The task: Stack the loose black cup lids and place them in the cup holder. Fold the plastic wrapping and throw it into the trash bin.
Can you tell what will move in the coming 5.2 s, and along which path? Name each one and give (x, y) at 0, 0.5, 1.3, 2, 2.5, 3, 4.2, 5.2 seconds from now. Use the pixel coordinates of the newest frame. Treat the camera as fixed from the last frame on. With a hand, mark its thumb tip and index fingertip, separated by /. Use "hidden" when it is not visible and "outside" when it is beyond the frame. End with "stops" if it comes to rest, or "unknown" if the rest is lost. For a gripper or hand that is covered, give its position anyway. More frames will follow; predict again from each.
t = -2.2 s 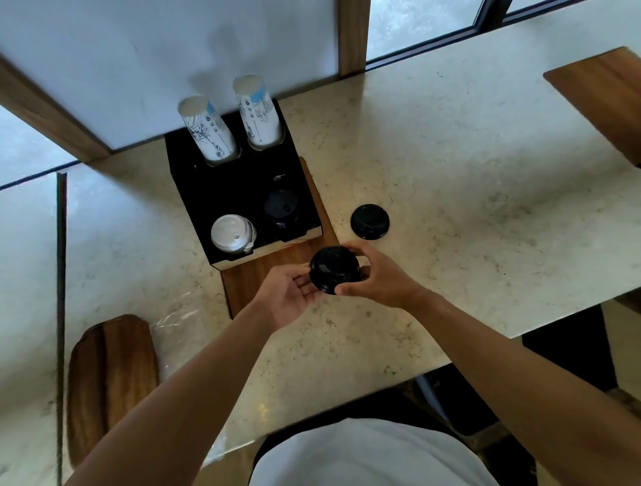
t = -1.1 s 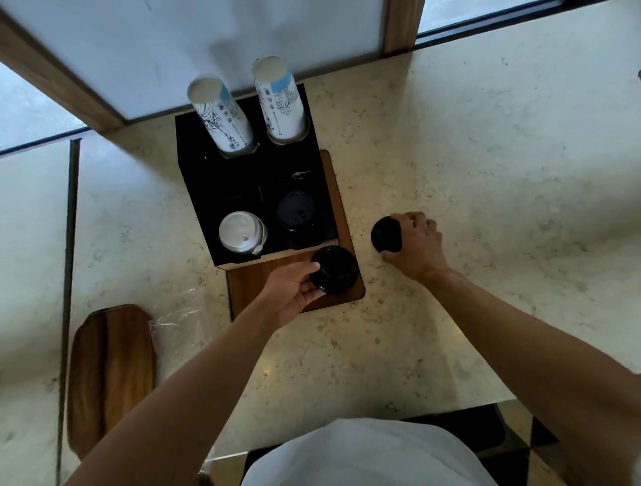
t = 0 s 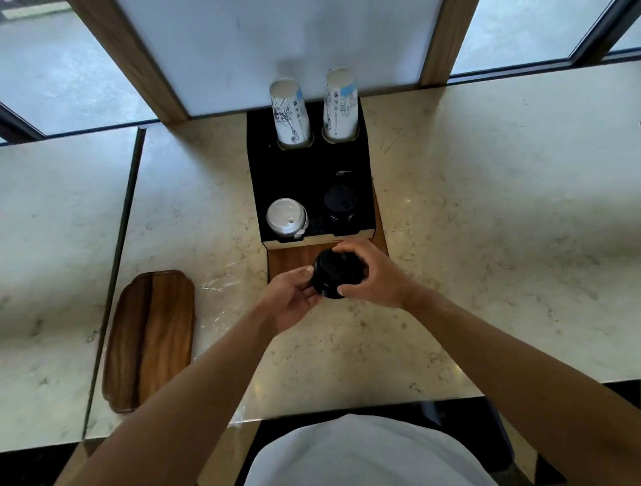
black cup lid: (335, 278) (330, 274) (341, 212) hidden hidden hidden hidden hidden
black cup lid: (340, 271) (332, 268) (341, 206) (342, 188) (340, 194) stops
clear plastic wrapping: (222, 316) (222, 316) (222, 316) (222, 316) (222, 316) (222, 316) (222, 316) (209, 359)
left hand: (311, 274)/(323, 270) (316, 269)/(321, 266) (323, 217)/(319, 213) (326, 194)/(320, 196) (328, 197)/(327, 202) (330, 199)/(327, 207) (234, 258)/(218, 262) (185, 355)/(188, 365)
right hand: (338, 290)/(336, 250) (329, 287)/(329, 245) (353, 201)/(356, 196) (358, 177)/(359, 169) (354, 193)/(354, 186) (355, 194)/(354, 189) (276, 263)/(280, 255) (240, 334)/(248, 340)

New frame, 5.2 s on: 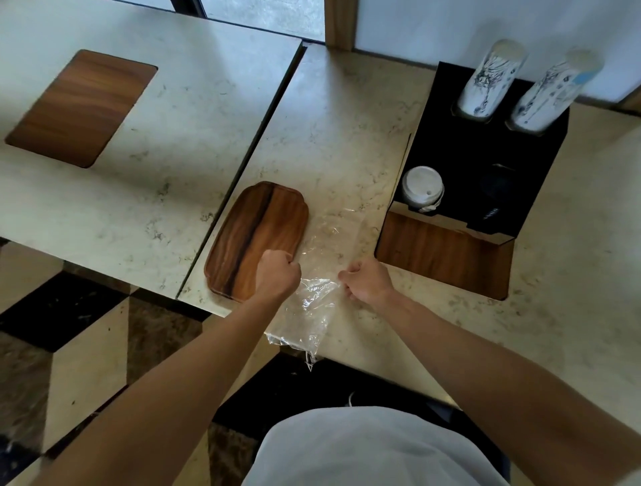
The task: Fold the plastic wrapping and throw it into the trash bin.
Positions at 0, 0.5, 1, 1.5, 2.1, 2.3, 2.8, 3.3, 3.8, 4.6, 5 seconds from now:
clear plastic wrapping: (317, 286) (335, 273) (379, 270) (406, 268) (416, 251) (423, 239) (421, 244) (417, 248) stops
left hand: (289, 271)/(288, 281) (310, 256)/(307, 254) (360, 259)/(365, 258) (390, 252)/(396, 252) (387, 257)/(400, 250) (385, 260)/(399, 249) (414, 275)/(412, 257) (408, 258)/(409, 263) (400, 251)/(406, 257) (393, 248)/(409, 234) (394, 233)/(399, 243)
right hand: (341, 276)/(345, 285) (363, 263)/(364, 263) (415, 267)/(413, 261) (434, 272)/(430, 275) (450, 271)/(445, 254) (449, 270)/(443, 257) (447, 276)/(440, 263) (455, 255)/(443, 266) (442, 260)/(436, 263) (452, 254)/(447, 243) (471, 249)/(445, 249)

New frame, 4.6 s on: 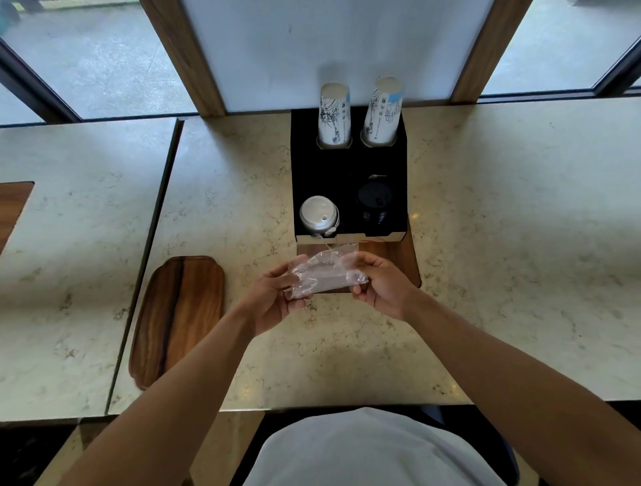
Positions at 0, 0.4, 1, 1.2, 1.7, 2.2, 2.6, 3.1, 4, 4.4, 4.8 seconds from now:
clear plastic wrapping: (327, 272) (329, 273) (324, 285) (327, 285) (329, 304) (330, 286) (329, 288) (325, 289) (352, 318) (421, 354) (531, 451)
left hand: (299, 281)/(309, 264) (294, 268)/(302, 276) (313, 296)/(310, 271) (313, 301)/(310, 276) (325, 305)/(326, 302) (323, 289)/(319, 287) (317, 293)/(319, 292) (311, 301)/(320, 284) (349, 319)/(348, 307) (411, 362)/(408, 351) (521, 453)/(514, 430)
right hand: (350, 268)/(340, 262) (362, 259)/(342, 266) (348, 286)/(344, 273) (347, 290)/(344, 265) (340, 295)/(333, 277) (323, 289)/(330, 287) (335, 293)/(332, 287) (339, 293)/(330, 277) (362, 323)/(370, 303) (435, 366)/(445, 350) (549, 472)/(554, 459)

